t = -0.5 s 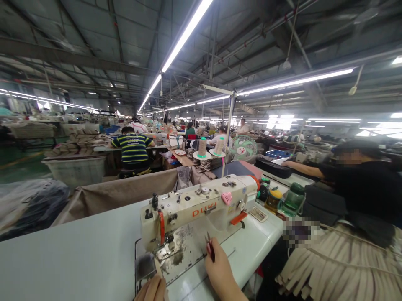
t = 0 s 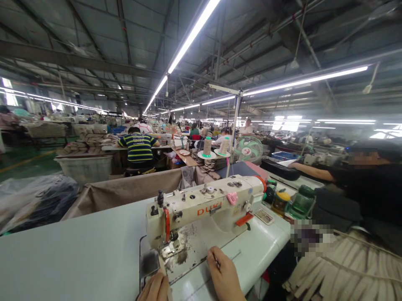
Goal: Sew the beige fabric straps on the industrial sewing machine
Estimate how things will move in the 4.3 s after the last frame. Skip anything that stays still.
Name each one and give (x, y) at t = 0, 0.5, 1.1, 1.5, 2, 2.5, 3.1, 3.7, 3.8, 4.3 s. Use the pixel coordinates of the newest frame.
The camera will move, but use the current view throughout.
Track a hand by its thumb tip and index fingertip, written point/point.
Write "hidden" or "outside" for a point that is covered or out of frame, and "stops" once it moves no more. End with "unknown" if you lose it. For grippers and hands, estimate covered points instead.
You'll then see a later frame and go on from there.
beige fabric strap: hidden (168, 292) outside outside outside (171, 300) outside (173, 299) (172, 297) (159, 261)
right hand: (208, 251)/(211, 264) (208, 253)/(211, 266) (203, 253)/(206, 264) (202, 253)/(206, 263) (200, 254)/(205, 263) (200, 254)/(205, 264) (201, 255)/(205, 264) stops

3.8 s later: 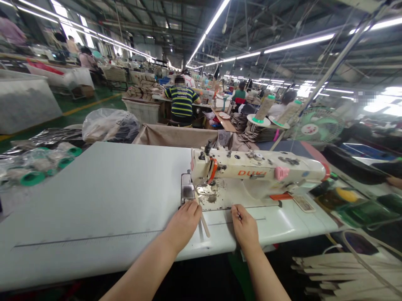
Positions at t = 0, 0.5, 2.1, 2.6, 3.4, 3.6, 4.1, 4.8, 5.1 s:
beige fabric strap: (203, 220) (196, 195) (195, 191) (192, 185) (190, 186) (176, 161) (174, 164) (177, 178) (173, 197)
left hand: (192, 214)/(201, 207) (191, 213)/(200, 207) (196, 206)/(198, 194) (188, 185)/(193, 184) (191, 184)/(194, 183) (190, 189)/(190, 190) (189, 196)/(191, 197) (198, 205)/(196, 202) (194, 212)/(196, 200)

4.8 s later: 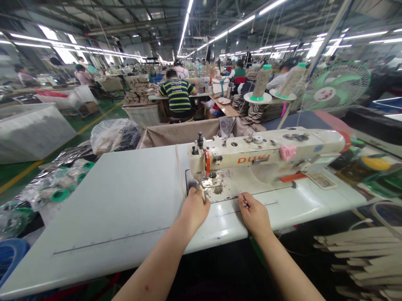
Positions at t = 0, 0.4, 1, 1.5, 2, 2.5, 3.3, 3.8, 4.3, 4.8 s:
beige fabric strap: (180, 176) (179, 194) (204, 232) (205, 224) (207, 225) (207, 225) hidden hidden (209, 215) (214, 228)
beige fabric strap: hidden hidden hidden (360, 243) (351, 243) (345, 241) (347, 245) (343, 241) (319, 235) (280, 228)
small thread snips: (245, 202) (249, 205) (353, 267) hidden hidden hidden (330, 257) (326, 253) (312, 251) (289, 243)
left hand: (205, 198)/(203, 196) (201, 205)/(203, 194) (211, 217)/(206, 205) (202, 216)/(208, 211) (205, 219)/(211, 214) (206, 219)/(210, 211) unknown
right hand: (240, 197)/(240, 204) (242, 198)/(242, 206) (346, 255)/(337, 254) (334, 238)/(339, 244) (325, 242)/(326, 246) (328, 235)/(323, 240) (315, 241)/(308, 244) (314, 238)/(302, 240) (300, 235)/(289, 239) (271, 233)/(269, 229)

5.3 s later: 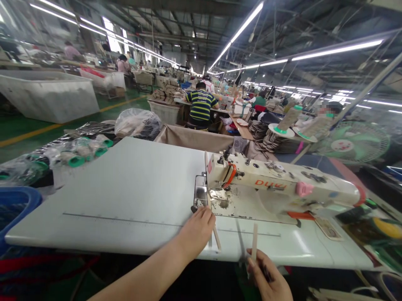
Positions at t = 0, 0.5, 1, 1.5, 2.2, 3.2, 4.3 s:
beige fabric strap: (215, 230) (209, 204) (208, 200) (208, 195) (204, 180) hidden (183, 166)
beige fabric strap: (254, 255) (243, 250) (237, 246) (226, 235) (211, 216) (209, 210) (213, 205)
small thread snips: (264, 271) (255, 264) (247, 263) (235, 251) (216, 225) (213, 221) hidden
left hand: (206, 222)/(214, 217) (210, 222)/(214, 217) (201, 214)/(211, 209) (200, 206)/(209, 205) (207, 184)/(208, 173) unknown
right hand: (249, 259)/(248, 252) (241, 255)/(237, 250) (238, 254)/(235, 247) (228, 243)/(223, 234) (212, 222)/(208, 212) (211, 219)/(208, 208) (206, 213)/(206, 215)

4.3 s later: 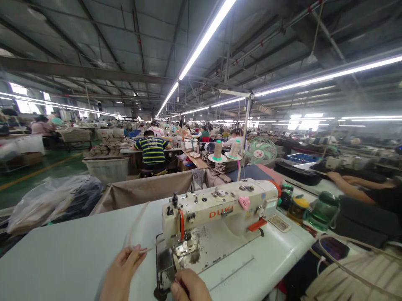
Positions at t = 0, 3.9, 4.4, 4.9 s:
beige fabric strap: (131, 234) hidden hidden (142, 284)
beige fabric strap: (178, 268) outside outside outside
right hand: (170, 287)/(172, 290) outside outside outside

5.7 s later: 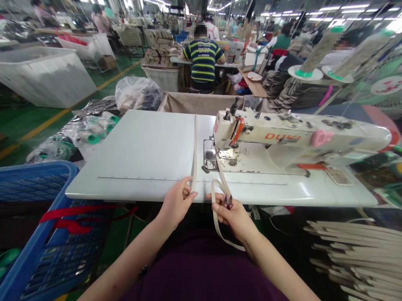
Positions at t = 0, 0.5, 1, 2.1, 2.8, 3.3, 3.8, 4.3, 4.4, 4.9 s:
beige fabric strap: (195, 161) (180, 159) (191, 171) (201, 174) (203, 174) (198, 174) (198, 174) (203, 174) stops
beige fabric strap: (239, 247) (236, 246) (232, 242) (233, 241) (232, 241) (234, 241) (235, 243) (224, 253) stops
small thread snips: (228, 201) (226, 201) (223, 198) (217, 198) (218, 198) (219, 198) (219, 201) (225, 201) stops
left hand: (194, 192)/(192, 179) (172, 184)/(176, 178) (195, 191)/(195, 185) (206, 200)/(208, 188) (208, 200)/(208, 190) (198, 192)/(202, 188) (203, 194)/(199, 192) (210, 200)/(205, 196) (211, 200)/(207, 195) (207, 199)/(204, 181)
right hand: (212, 204)/(208, 198) (209, 203)/(205, 198) (207, 199)/(203, 190) (204, 201)/(203, 184) (204, 202)/(204, 185) (208, 202)/(203, 198) (206, 202)/(208, 208) (208, 204)/(214, 209) stops

